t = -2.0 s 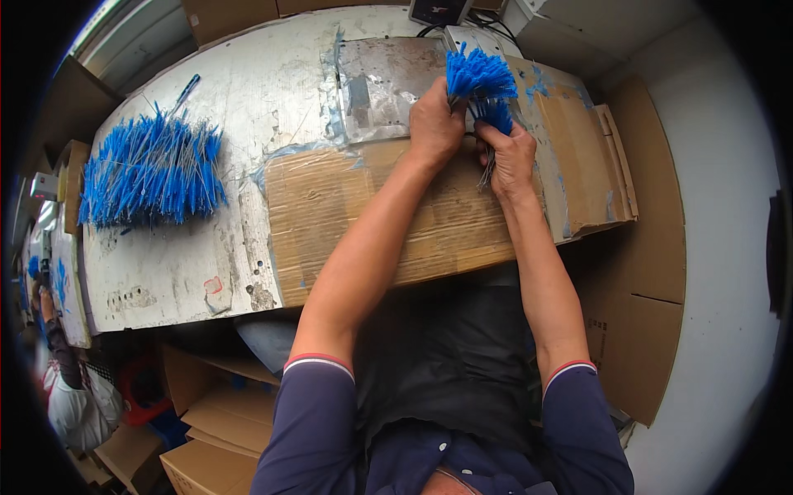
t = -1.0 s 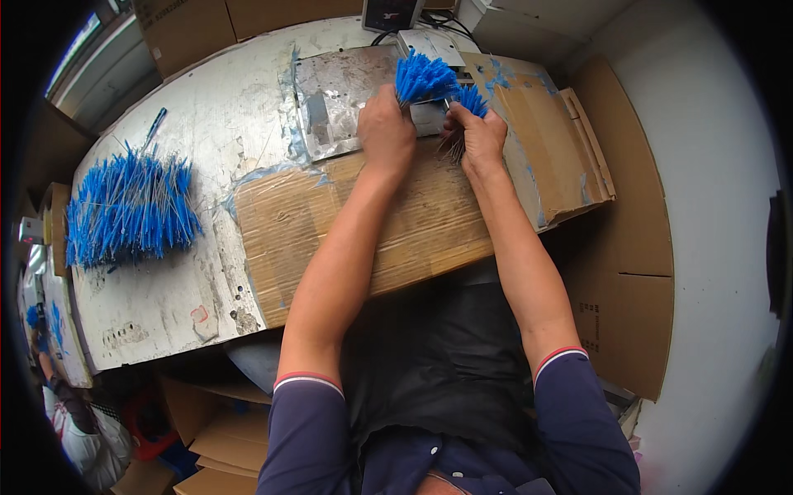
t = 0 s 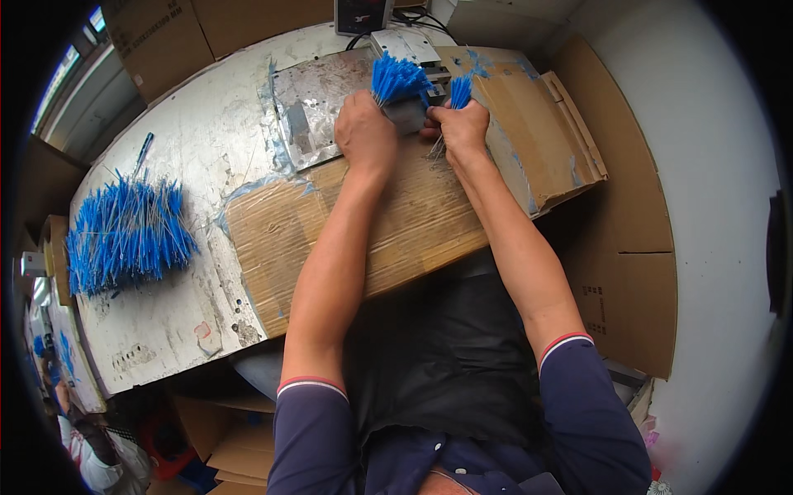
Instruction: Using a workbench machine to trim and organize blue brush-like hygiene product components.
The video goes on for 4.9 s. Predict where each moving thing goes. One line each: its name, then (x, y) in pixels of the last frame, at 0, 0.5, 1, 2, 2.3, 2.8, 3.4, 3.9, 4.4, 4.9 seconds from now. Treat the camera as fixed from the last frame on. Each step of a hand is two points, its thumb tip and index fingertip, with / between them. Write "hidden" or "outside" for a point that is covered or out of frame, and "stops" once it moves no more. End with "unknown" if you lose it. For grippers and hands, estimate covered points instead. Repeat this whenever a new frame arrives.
large bundle of blue wire brushes: (395, 83) (380, 79) (398, 85) (393, 79) (369, 75) (369, 77) (403, 86) (408, 89) (375, 79) (385, 81)
small bundle of blue wire brushes: (456, 104) (452, 100) (453, 112) (432, 120) (452, 116) (452, 106) (456, 108) (459, 118) (454, 108) (449, 104)
left hand: (375, 110)/(374, 103) (371, 104)/(367, 97) (380, 105)/(376, 103) (396, 102)/(391, 88) (379, 92)/(371, 85) (374, 95)/(365, 91) (385, 107)/(378, 100) (383, 111)/(382, 100) (372, 106)/(364, 103) (375, 106)/(367, 100)
right hand: (431, 109)/(444, 106) (425, 102)/(440, 101) (434, 106)/(434, 107) (406, 127)/(416, 119) (425, 118)/(438, 114) (426, 110)/(439, 107) (438, 101)/(443, 101) (435, 115)/(443, 110) (429, 114)/(440, 107) (428, 104)/(435, 103)

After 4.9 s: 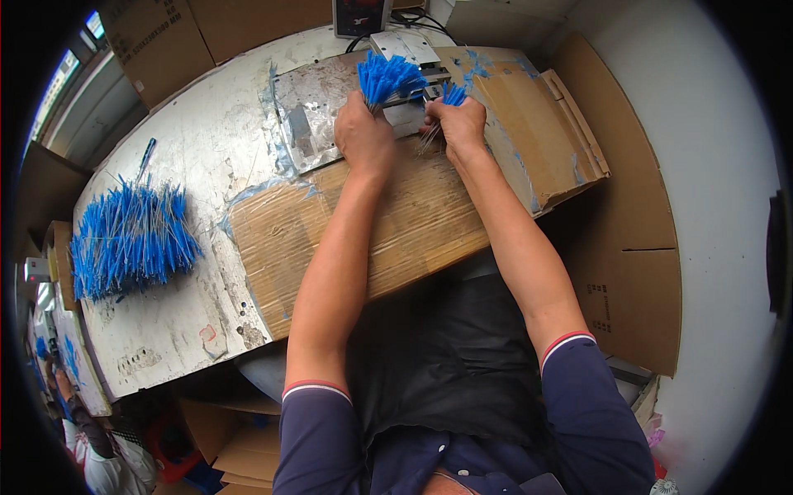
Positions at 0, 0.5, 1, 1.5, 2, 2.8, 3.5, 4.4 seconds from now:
large bundle of blue wire brushes: (385, 82) (405, 87) (408, 91) (383, 80) (397, 85) (413, 94) (391, 81) (386, 81)
small bundle of blue wire brushes: (450, 104) (452, 113) (453, 121) (448, 106) (454, 107) (473, 117) (471, 119) (461, 121)
left hand: (376, 107)/(368, 102) (382, 110)/(380, 103) (380, 115)/(381, 105) (374, 108)/(365, 99) (382, 105)/(373, 103) (385, 118)/(386, 107) (375, 105)/(370, 100) (375, 103)/(370, 98)
right hand: (429, 105)/(436, 103) (430, 108)/(435, 102) (434, 116)/(440, 113) (427, 108)/(439, 109) (428, 96)/(438, 101) (454, 115)/(455, 114) (453, 123)/(450, 118) (434, 121)/(447, 121)

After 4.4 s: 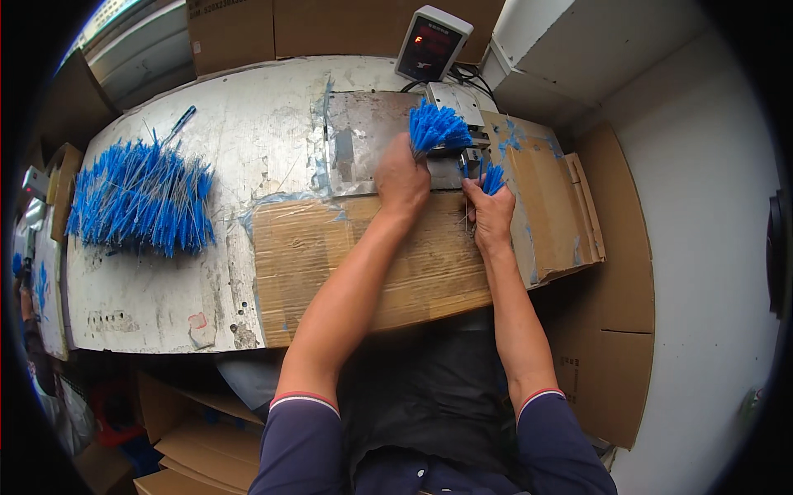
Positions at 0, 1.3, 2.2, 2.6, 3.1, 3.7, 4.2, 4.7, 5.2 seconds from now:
large bundle of blue wire brushes: (434, 131) (447, 142) (424, 128) (428, 129) (445, 142) (448, 145) (414, 122) (418, 124) (444, 141)
small bundle of blue wire brushes: (489, 187) (492, 178) (487, 177) (485, 171) (489, 171) (494, 177) (481, 175) (480, 170) (484, 169)
right hand: (465, 180)/(477, 184) (477, 170)/(478, 171) (463, 176)/(475, 173) (460, 167)/(473, 167) (482, 157)/(477, 159) (479, 175)/(477, 169) (467, 182)/(470, 182) (463, 172)/(467, 175) (474, 170)/(474, 173)

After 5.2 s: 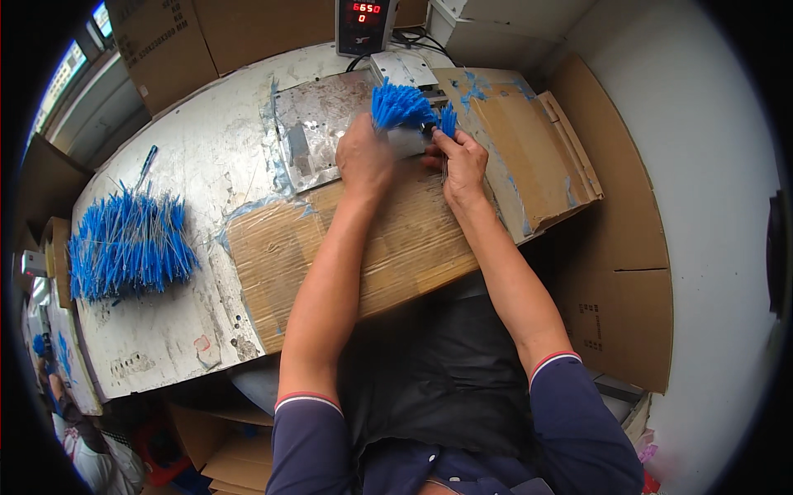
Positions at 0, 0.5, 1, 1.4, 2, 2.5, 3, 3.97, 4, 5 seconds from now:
large bundle of blue wire brushes: (398, 109) (404, 115) (375, 101) (376, 102) (399, 110) (405, 115) (381, 103) (377, 100) (377, 100) (405, 116)
small bundle of blue wire brushes: (446, 127) (448, 135) (442, 128) (442, 122) (445, 137) (440, 146) (455, 139) (441, 129) (441, 129) (433, 160)
left hand: (380, 128)/(373, 122) (380, 134)/(380, 124) (364, 125)/(359, 122) (366, 125)/(362, 122) (378, 129)/(376, 126) (377, 137)/(376, 125) (374, 121)/(365, 121) (372, 125)/(364, 120) (371, 126)/(362, 121) (383, 131)/(379, 125)
right hand: (436, 131)/(437, 134) (436, 147)/(439, 141) (428, 138)/(433, 135) (424, 130)/(430, 127) (430, 135)/(432, 134) (420, 151)/(425, 141) (437, 137)/(440, 130) (428, 132)/(431, 134) (426, 132)/(429, 135) (424, 162)/(432, 159)

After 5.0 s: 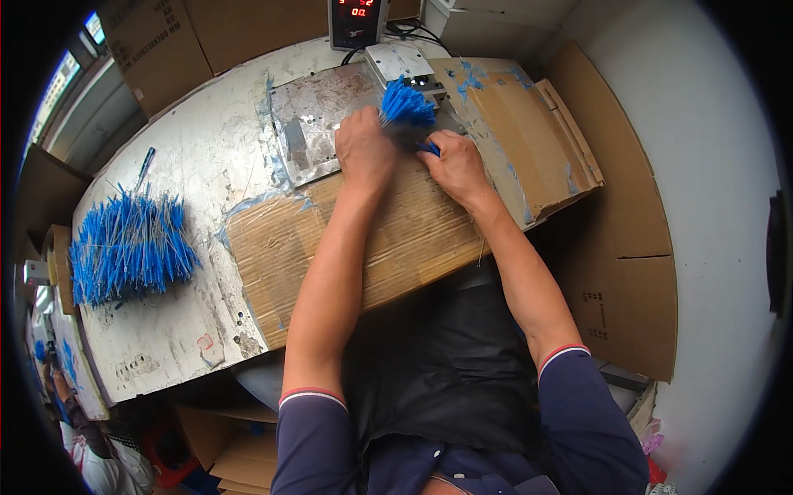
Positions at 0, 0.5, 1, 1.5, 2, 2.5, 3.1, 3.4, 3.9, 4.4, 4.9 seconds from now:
large bundle of blue wire brushes: (403, 106) (371, 93) (370, 93) (403, 105) (408, 109) (381, 98) (366, 90) (371, 92) (394, 100) (404, 104) (377, 93)
small bundle of blue wire brushes: (432, 150) (440, 122) (440, 118) (487, 138) (499, 211) (462, 172) (445, 118) (443, 116) (457, 120) (466, 129) (441, 125)
single blue wire brush: (483, 238) (483, 238) (483, 238) (483, 238) (507, 228) (447, 167) (425, 120) (422, 118) hidden hidden hidden
left hand: (381, 122)/(377, 117) (364, 118)/(356, 113) (367, 118)/(358, 114) (380, 125)/(375, 119) (382, 128)/(381, 119) (370, 121)/(364, 117) (367, 114)/(357, 108) (368, 115)/(359, 110) (377, 121)/(373, 117) (378, 128)/(377, 116) (376, 113)/(368, 111)
right hand: (424, 152)/(432, 148) (424, 126)/(433, 133) (421, 118)/(429, 126) (465, 137)/(471, 144) (484, 207)/(495, 209) (450, 172)/(463, 173) (427, 126)/(435, 133) (424, 123)/(433, 130) (441, 106)/(459, 91) (451, 125)/(438, 124) (431, 131)/(419, 132)

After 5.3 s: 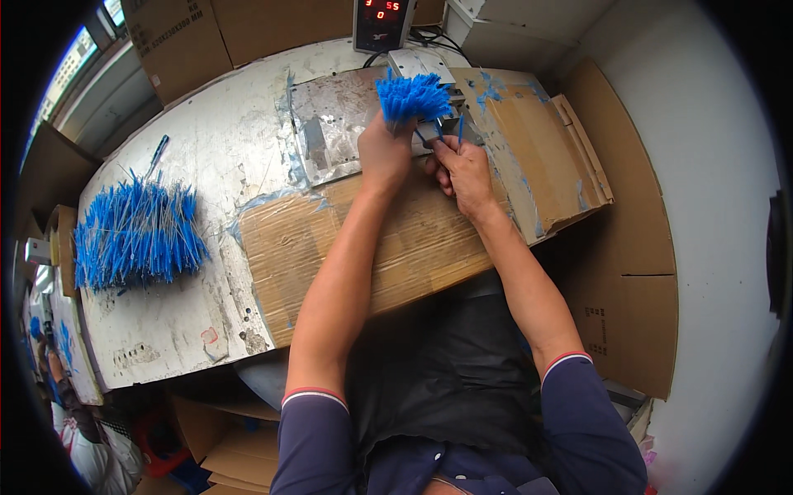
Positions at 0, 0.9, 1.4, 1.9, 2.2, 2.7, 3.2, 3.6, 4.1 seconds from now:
large bundle of blue wire brushes: (409, 101) (378, 95) (407, 103) (417, 107) (427, 114) (392, 98) (389, 99) (398, 101) (418, 110)
left hand: (415, 119)/(409, 111) (384, 111)/(378, 111) (393, 120)/(386, 118) (399, 130)/(394, 121) (400, 131)/(401, 122) (386, 119)/(380, 117) (386, 121)/(379, 116) (389, 122)/(383, 118) (397, 128)/(394, 123)
right hand: (432, 146)/(426, 153) (445, 134)/(446, 129) (448, 128)/(444, 131) (455, 140)/(451, 135) (461, 145)/(460, 141) (450, 144)/(450, 141) (441, 135)/(442, 134) (442, 133)/(440, 134) (450, 145)/(447, 153)

